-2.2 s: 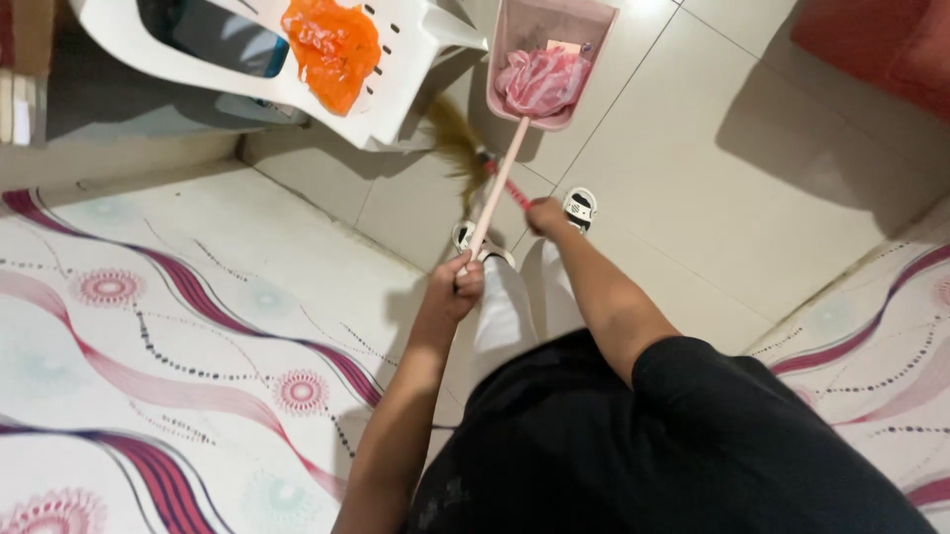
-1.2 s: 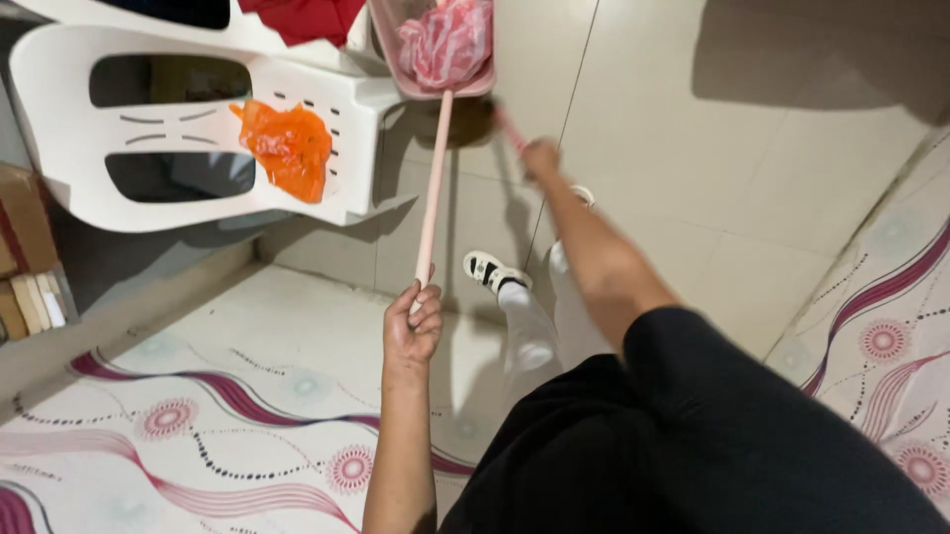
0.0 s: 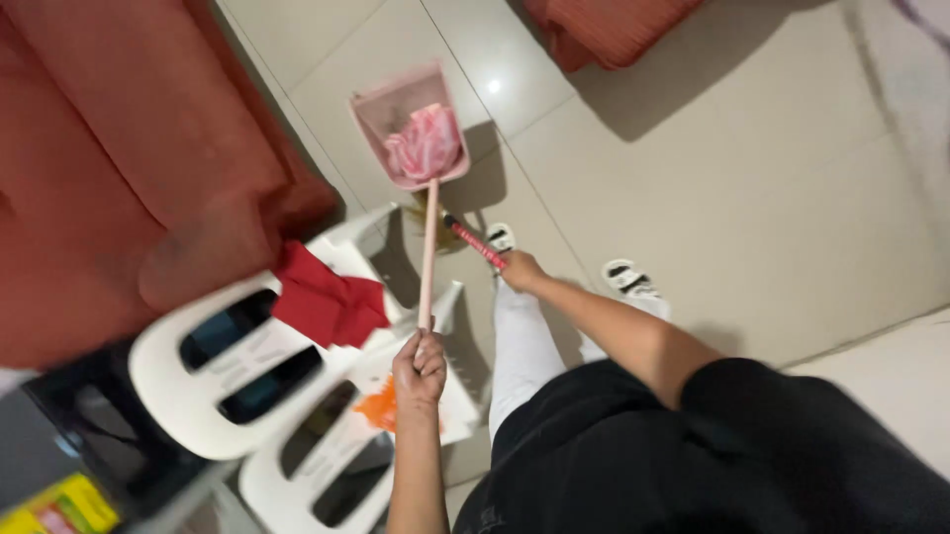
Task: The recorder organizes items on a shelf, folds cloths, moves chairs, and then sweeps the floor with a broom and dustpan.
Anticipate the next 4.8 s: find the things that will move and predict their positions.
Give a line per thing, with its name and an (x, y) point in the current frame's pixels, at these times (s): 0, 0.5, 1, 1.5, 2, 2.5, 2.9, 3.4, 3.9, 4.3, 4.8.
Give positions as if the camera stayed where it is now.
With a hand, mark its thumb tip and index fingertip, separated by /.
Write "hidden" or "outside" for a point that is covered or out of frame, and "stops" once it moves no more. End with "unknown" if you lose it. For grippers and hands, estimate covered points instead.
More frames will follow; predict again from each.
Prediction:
pink long-handled dustpan: (416, 133) (445, 115) (477, 91) (519, 117) (616, 150) (605, 159) (635, 172) (699, 146) (683, 122) (685, 96) (707, 93)
straw broom with red handle: (450, 221) (562, 160) (563, 191) (653, 228) (649, 246) (668, 156) (746, 245) (781, 170) (838, 82) (746, 12) (943, 1)
left hand: (417, 334)/(431, 320) (366, 276)/(377, 273) (370, 260)/(387, 257) (420, 295)/(434, 292) (505, 319)/(525, 315) (512, 343)/(528, 334) (523, 319)/(538, 317) (552, 278)/(563, 278) (537, 210)/(540, 212) (536, 183)/(536, 183) (561, 184)/(561, 183)
right hand: (501, 262)/(499, 261) (596, 208)/(593, 207) (516, 330)/(531, 316) (656, 297)/(662, 287) (638, 392)/(645, 362) (684, 199)/(682, 204) (742, 315)/(739, 312) (757, 278)/(758, 271) (795, 195)/(795, 181) (747, 83)/(745, 83) (906, 118)/(904, 109)

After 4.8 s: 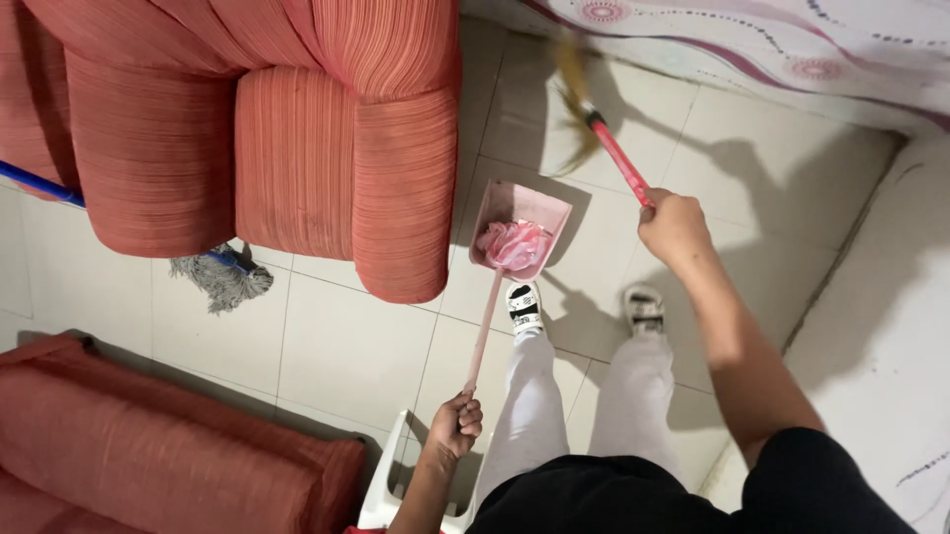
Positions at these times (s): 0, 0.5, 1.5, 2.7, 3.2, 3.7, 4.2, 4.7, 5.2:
pink long-handled dustpan: (518, 237) (529, 231) (593, 239) (564, 350) (586, 328) (587, 337) (585, 358) (574, 359) (565, 346)
straw broom with red handle: (594, 119) (560, 55) (722, 185) (794, 304) (718, 349) (704, 294) (772, 199) (683, 309) (686, 284)
left hand: (469, 394)/(470, 393) (554, 403)/(557, 397) (594, 424)/(600, 417) (532, 502)/(536, 500) (566, 492)/(570, 493) (585, 492)/(585, 497) (575, 435)/(574, 444) (570, 401)/(569, 400) (582, 351)/(581, 348)
right hand: (647, 206)/(643, 192) (604, 125)/(602, 122) (789, 269)/(789, 254) (899, 446)/(896, 423) (713, 379)/(713, 358) (824, 345)/(827, 352) (792, 274)/(796, 269) (792, 370)/(790, 364) (692, 339)/(693, 330)

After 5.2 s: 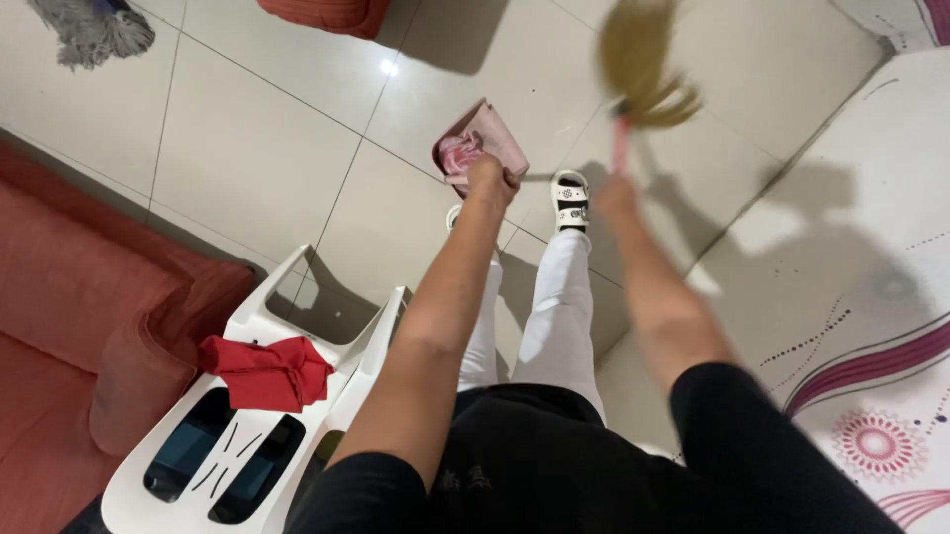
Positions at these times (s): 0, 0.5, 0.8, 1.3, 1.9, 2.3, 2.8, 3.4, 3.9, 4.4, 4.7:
pink long-handled dustpan: (475, 148) (466, 149) (446, 159) (430, 156) (489, 150) (522, 140) (539, 116) (544, 244) (437, 331) (404, 340) (413, 321)
straw broom with red handle: (622, 110) (571, 154) (692, 78) (489, 181) (626, 157) (704, 166) (773, 168) (690, 230) (522, 336) (553, 268) (564, 247)
left hand: (493, 158)/(492, 155) (473, 179)/(467, 174) (444, 190)/(444, 186) (469, 155)/(465, 155) (398, 270)/(390, 281) (455, 288)/(450, 300) (533, 300)/(531, 307) (534, 351)/(534, 358) (478, 465)/(482, 460) (460, 495)/(463, 482) (469, 485)/(473, 471)
right hand: (609, 175)/(613, 168) (687, 237)/(685, 229) (729, 176)/(735, 173) (533, 230)/(535, 230) (675, 335)/(681, 309) (749, 338)/(743, 318) (844, 317)/(832, 305) (794, 306)/(788, 309) (610, 387)/(608, 374) (595, 301)/(596, 296) (619, 331)/(622, 320)

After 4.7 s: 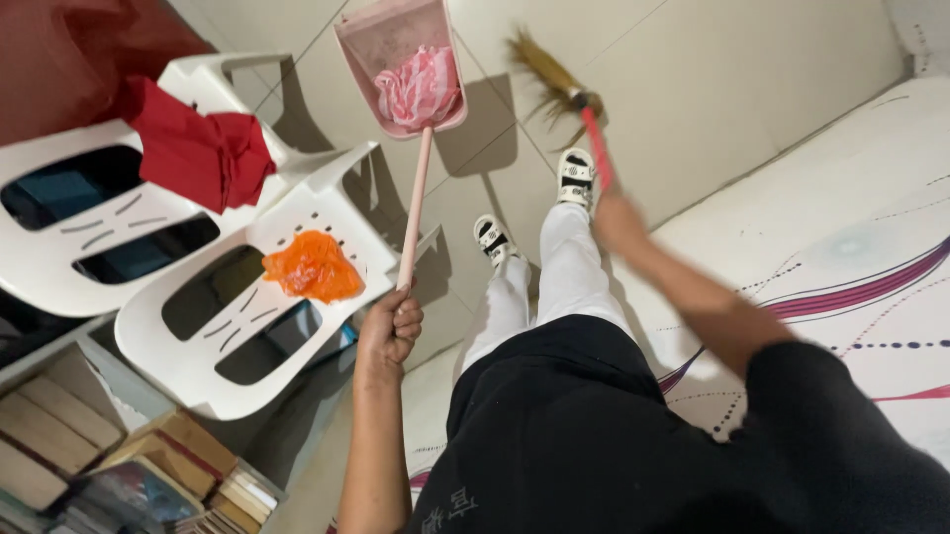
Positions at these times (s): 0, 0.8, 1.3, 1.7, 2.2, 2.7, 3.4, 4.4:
pink long-handled dustpan: (408, 77) (434, 5) outside outside outside outside outside outside
straw broom with red handle: (580, 102) (659, 37) (445, 100) (595, 20) (561, 191) (586, 135) (597, 194) (677, 17)
left hand: (403, 289)/(411, 279) (438, 246)/(446, 238) (475, 141)/(470, 151) (470, 53)/(462, 56) (474, 65)/(462, 67) (492, 67)/(479, 68) (500, 37)/(491, 39) outside
right hand: (600, 211)/(605, 204) (674, 127)/(677, 121) (506, 179)/(503, 173) (582, 108)/(587, 101) (497, 313)/(512, 306) (580, 161)/(576, 164) (540, 316)/(537, 318) (609, 172)/(605, 171)

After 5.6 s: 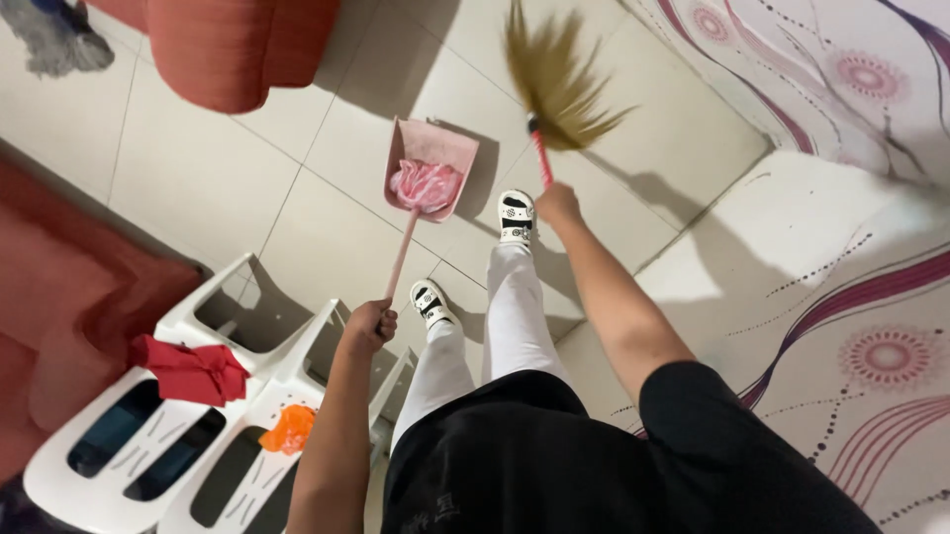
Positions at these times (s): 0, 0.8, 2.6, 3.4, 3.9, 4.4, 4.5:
pink long-handled dustpan: (429, 175) (403, 190) (332, 218) (324, 241) (312, 249) (293, 251) (321, 223)
straw broom with red handle: (534, 126) (535, 125) (516, 54) (408, 182) (383, 187) (355, 214) (430, 169)
left hand: (389, 298)/(388, 304) (413, 234)/(412, 239) (346, 244)/(341, 241) (327, 262)/(320, 266) (324, 265)/(323, 264) (307, 286)/(304, 289) (325, 295)/(321, 299)
right hand: (548, 198)/(553, 194) (544, 192)/(549, 190) (593, 125)/(605, 116) (533, 221)/(534, 204) (415, 222)/(422, 218) (460, 241)/(465, 229) (538, 248)/(544, 227)

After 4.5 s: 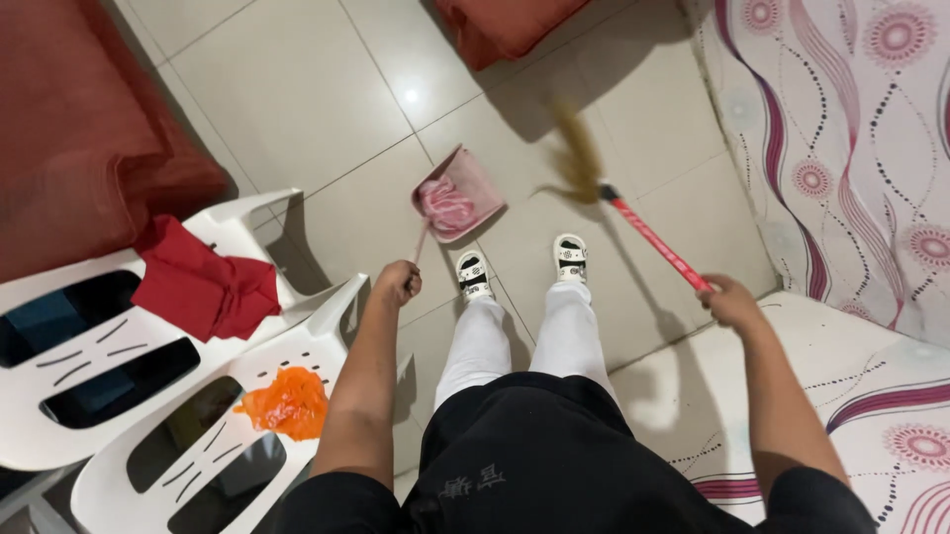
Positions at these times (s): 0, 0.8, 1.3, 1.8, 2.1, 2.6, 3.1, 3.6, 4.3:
pink long-handled dustpan: (454, 197) (556, 153) (548, 144) (541, 157) (505, 192) (487, 201) (509, 173) (517, 202) (468, 260)
straw broom with red handle: (607, 193) (697, 174) (609, 91) (652, 84) (652, 57) (530, 190) (641, 136) (697, 220) (671, 346)
left hand: (416, 268)/(411, 271) (549, 206)/(545, 205) (545, 172)/(546, 167) (527, 205)/(526, 202) (499, 237)/(499, 238) (482, 220)/(487, 226) (464, 251)/(461, 254) (467, 263)/(462, 267) (405, 378)/(404, 380)
right hand: (699, 292)/(699, 277) (721, 169)/(717, 165) (632, 143)/(631, 143) (793, 92)/(780, 81) (690, 108)/(696, 102) (633, 205)/(631, 196) (740, 237)/(742, 225) (737, 310)/(740, 301) (665, 354)/(668, 375)

